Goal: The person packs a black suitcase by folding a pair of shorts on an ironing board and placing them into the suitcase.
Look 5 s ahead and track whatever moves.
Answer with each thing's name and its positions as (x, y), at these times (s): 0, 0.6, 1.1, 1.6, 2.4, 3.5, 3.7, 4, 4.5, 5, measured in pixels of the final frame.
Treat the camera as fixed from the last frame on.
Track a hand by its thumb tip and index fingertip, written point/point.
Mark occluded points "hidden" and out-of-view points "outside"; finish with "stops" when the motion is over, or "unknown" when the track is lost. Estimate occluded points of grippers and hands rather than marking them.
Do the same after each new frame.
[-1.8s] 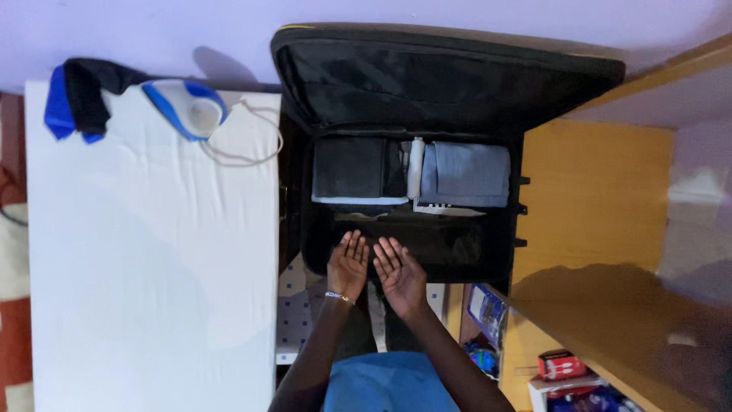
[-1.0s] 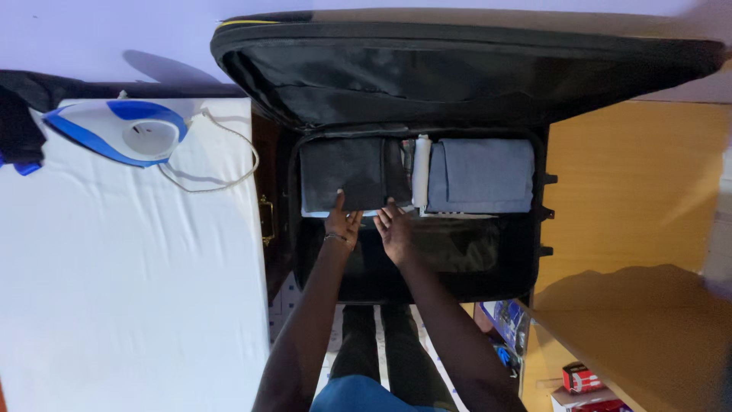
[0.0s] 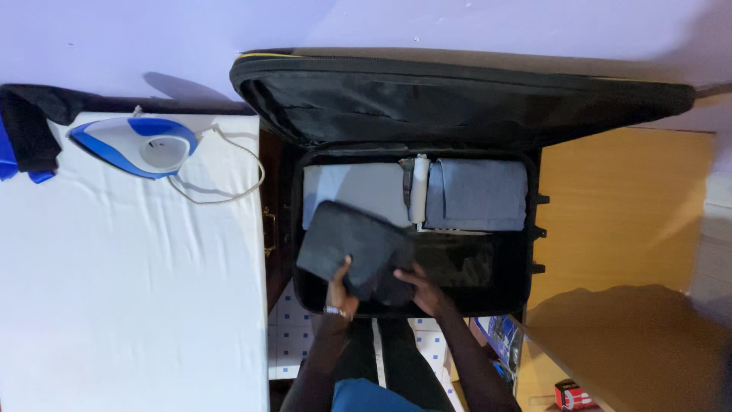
folded black garment: (357, 251) (416, 309) (401, 323) (391, 276) (377, 263) (385, 251) stops
left hand: (348, 261)/(348, 253) (349, 313)/(361, 295) (328, 191)/(339, 193) (347, 213)/(351, 215) (353, 240)/(331, 235) (364, 274)/(344, 253) (359, 268)/(341, 244) (360, 266)/(341, 241) (361, 262)/(340, 237) (364, 272)/(337, 240)
right hand: (398, 274)/(392, 256) (442, 321)/(450, 290) (428, 334)/(436, 302) (415, 285)/(436, 269) (395, 251)/(400, 247) (421, 259)/(413, 243) (419, 258)/(422, 242) (403, 270)/(401, 263) (406, 260)/(403, 250) (412, 256)/(412, 251)

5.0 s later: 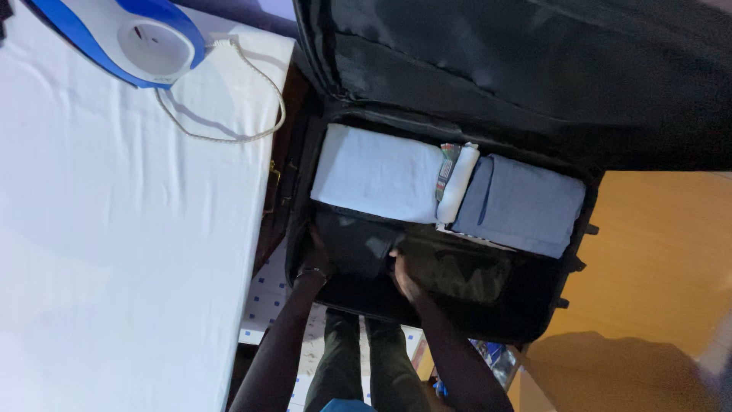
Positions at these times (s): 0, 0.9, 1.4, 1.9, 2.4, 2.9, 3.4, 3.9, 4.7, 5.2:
left hand: (333, 262)/(307, 224) (345, 279)/(342, 230) (355, 278)/(342, 251) (324, 380)/(320, 382) outside outside outside outside outside outside
right hand: (388, 249)/(387, 244) (361, 257)/(383, 237) (360, 276)/(385, 251) (364, 273)/(370, 256) (286, 349)/(278, 336) outside outside outside outside outside

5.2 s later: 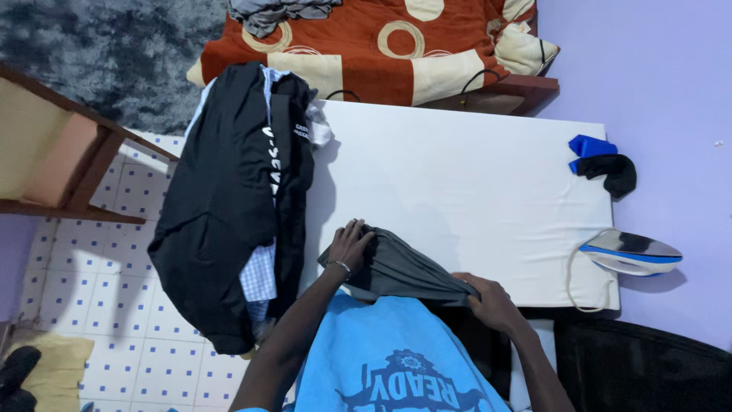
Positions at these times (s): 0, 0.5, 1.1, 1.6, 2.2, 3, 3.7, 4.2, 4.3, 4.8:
dark gray shorts: (400, 270) (420, 270) (443, 232) (426, 182) (403, 211) (394, 218) (395, 228) (395, 224) (394, 224) (397, 230)
left hand: (360, 251)/(372, 230) (360, 259)/(371, 241) (353, 202)/(363, 195) (343, 244)/(350, 239) (346, 275)/(349, 269) (327, 237)/(327, 233) (335, 201)/(332, 188) (340, 225)/(349, 214) (341, 234)/(354, 222) (343, 251)/(362, 240)
right hand: (470, 301)/(453, 275) (506, 276)/(487, 266) (534, 238)/(523, 228) (512, 242)/(500, 236) (479, 274)/(471, 273) (475, 269)/(470, 265) (431, 171)/(425, 146) (454, 173)/(449, 167) (457, 182)/(451, 174) (434, 180)/(428, 174)

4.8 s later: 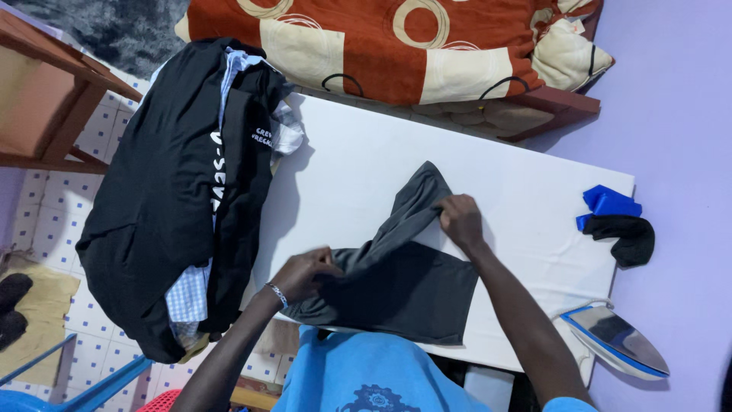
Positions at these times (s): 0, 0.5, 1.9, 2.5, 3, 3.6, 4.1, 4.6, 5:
dark gray shorts: (387, 265) (385, 286) (382, 252) (385, 249) stops
left hand: (318, 283)/(341, 277) (297, 266)/(313, 257) (311, 188)/(306, 187) (341, 180)/(333, 177) (371, 180)/(366, 177) (331, 193)/(326, 181) (299, 194)/(285, 193) (303, 214)/(292, 214) (321, 249)/(299, 243)
right hand: (445, 212)/(439, 205) (494, 261)/(492, 258) (464, 164)/(465, 164) (463, 168)/(464, 165) (458, 169)/(464, 165) (459, 169)/(466, 168) (464, 164)/(469, 165) (464, 172)/(472, 170) (464, 204)/(482, 197)

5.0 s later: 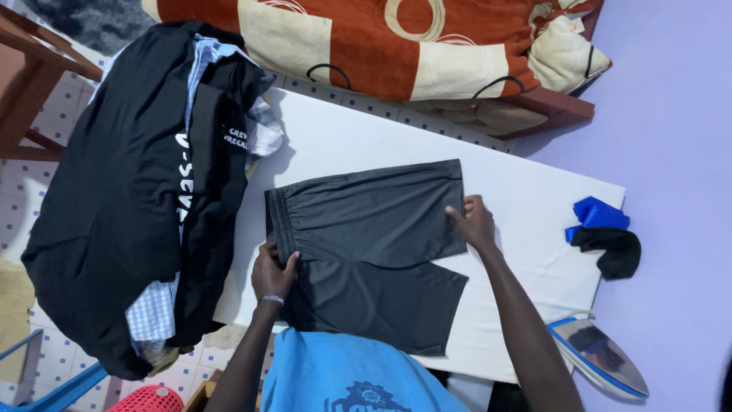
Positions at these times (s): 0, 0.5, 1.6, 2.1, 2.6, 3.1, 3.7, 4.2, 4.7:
dark gray shorts: (368, 256) (367, 262) (360, 257) (355, 259) (350, 254) (351, 254) (352, 255) (348, 261) (347, 267)
left hand: (297, 253)/(274, 246) (279, 273)/(270, 276) (288, 338)/(287, 324) (274, 329)/(283, 317) (319, 341)/(324, 335) (321, 341)/(322, 336) (309, 341)/(309, 335) (302, 350)/(304, 342) (287, 335)/(290, 330)
right hand: (449, 209)/(468, 201) (451, 246)/(467, 243) (412, 369)/(411, 350) (423, 365)/(421, 355) (409, 373)/(408, 364) (401, 369)/(403, 358) (372, 368)/(373, 355) (387, 364)/(387, 359) (425, 360)/(425, 360)

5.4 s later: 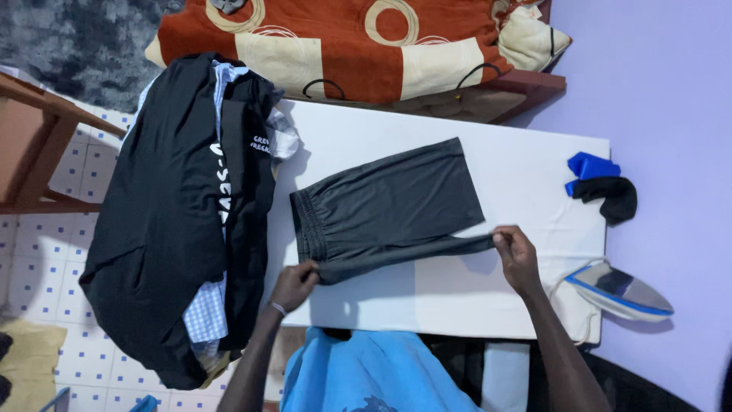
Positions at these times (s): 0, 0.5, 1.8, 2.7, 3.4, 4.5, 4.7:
dark gray shorts: (389, 214) (392, 200) (384, 192) (382, 195) stops
left hand: (315, 274)/(317, 268) (313, 200)/(307, 200) (308, 211)/(301, 216) (309, 223)/(283, 209) (343, 210)/(335, 184) (358, 221)/(350, 193) (358, 222)/(350, 193)
right hand: (493, 235)/(491, 234) (462, 144)/(465, 145) (469, 179)/(474, 187) (469, 197)/(478, 192) (414, 176)/(421, 148) (414, 185)/(418, 158) (422, 179)/(426, 152)

